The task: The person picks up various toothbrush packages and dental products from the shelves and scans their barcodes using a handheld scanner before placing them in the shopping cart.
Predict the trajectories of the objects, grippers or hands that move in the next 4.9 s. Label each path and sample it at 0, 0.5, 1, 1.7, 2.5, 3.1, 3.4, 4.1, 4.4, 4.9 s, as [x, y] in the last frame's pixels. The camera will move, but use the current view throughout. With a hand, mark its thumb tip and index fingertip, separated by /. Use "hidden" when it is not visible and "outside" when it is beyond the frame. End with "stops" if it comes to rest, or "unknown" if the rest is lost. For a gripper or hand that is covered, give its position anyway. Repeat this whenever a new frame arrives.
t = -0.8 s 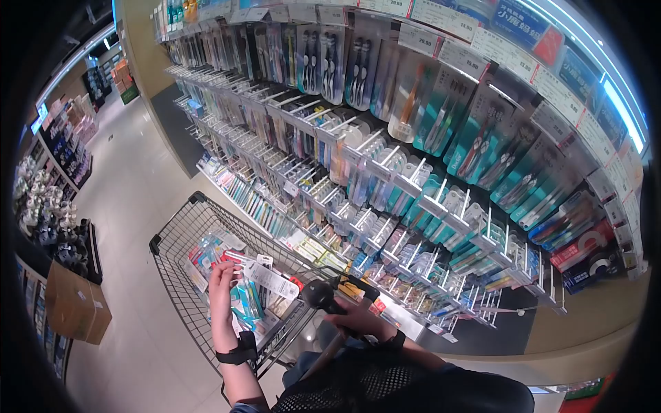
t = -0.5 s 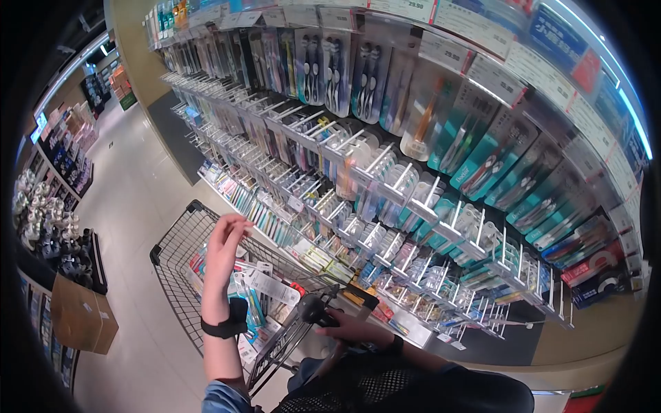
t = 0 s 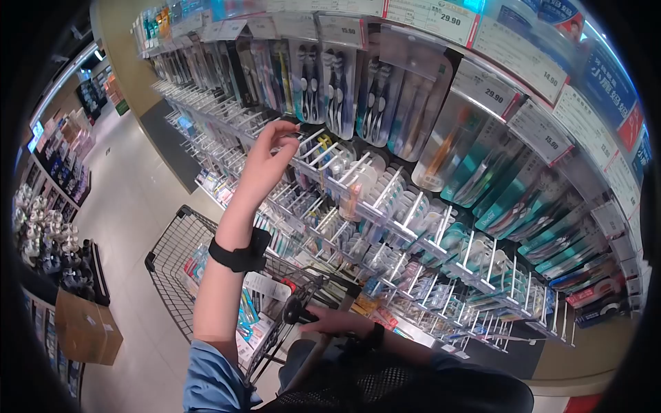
twin pack of navy and white toothbrushes: [337, 90] [337, 90] [337, 90] [337, 90] [337, 90] [337, 90] [343, 85] [328, 104] [300, 132] [257, 181]
twin pack of navy and white toothbrushes: [307, 82] [307, 82] [314, 83] [315, 79] [291, 89] [319, 79] stops
black handheld barcode scanner: [299, 311] [279, 298] [271, 291] [268, 286] stops
left hand: [294, 146]/[293, 134] [346, 109]/[321, 89] [307, 81]/[299, 81] [320, 95]/[297, 85] [279, 90]/[286, 88] [342, 104]/[323, 86] [361, 101]/[334, 83] [330, 97]/[330, 90] unknown
right hand: [301, 332]/[304, 322] [281, 318]/[283, 302] [266, 310]/[278, 296] [265, 306]/[276, 295] stops

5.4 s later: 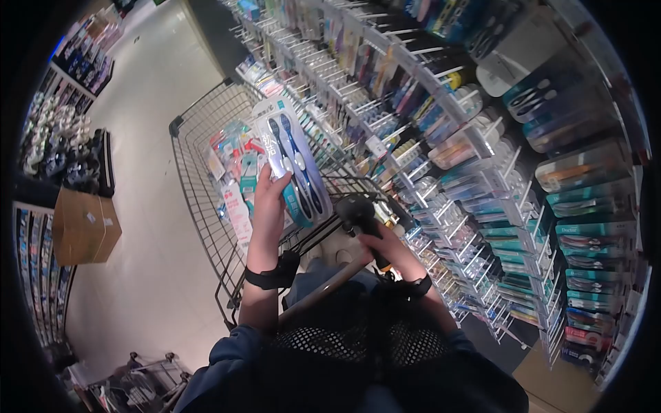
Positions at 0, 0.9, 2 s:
twin pack of navy and white toothbrushes: [292, 163] [270, 186] [263, 193]
black handheld barcode scanner: [359, 217] [353, 218] [345, 221]
left hand: [288, 174]/[285, 154] [275, 205]/[262, 180] [264, 203]/[244, 185]
right hand: [360, 237]/[359, 227] [354, 237]/[352, 231] [345, 240]/[343, 230]

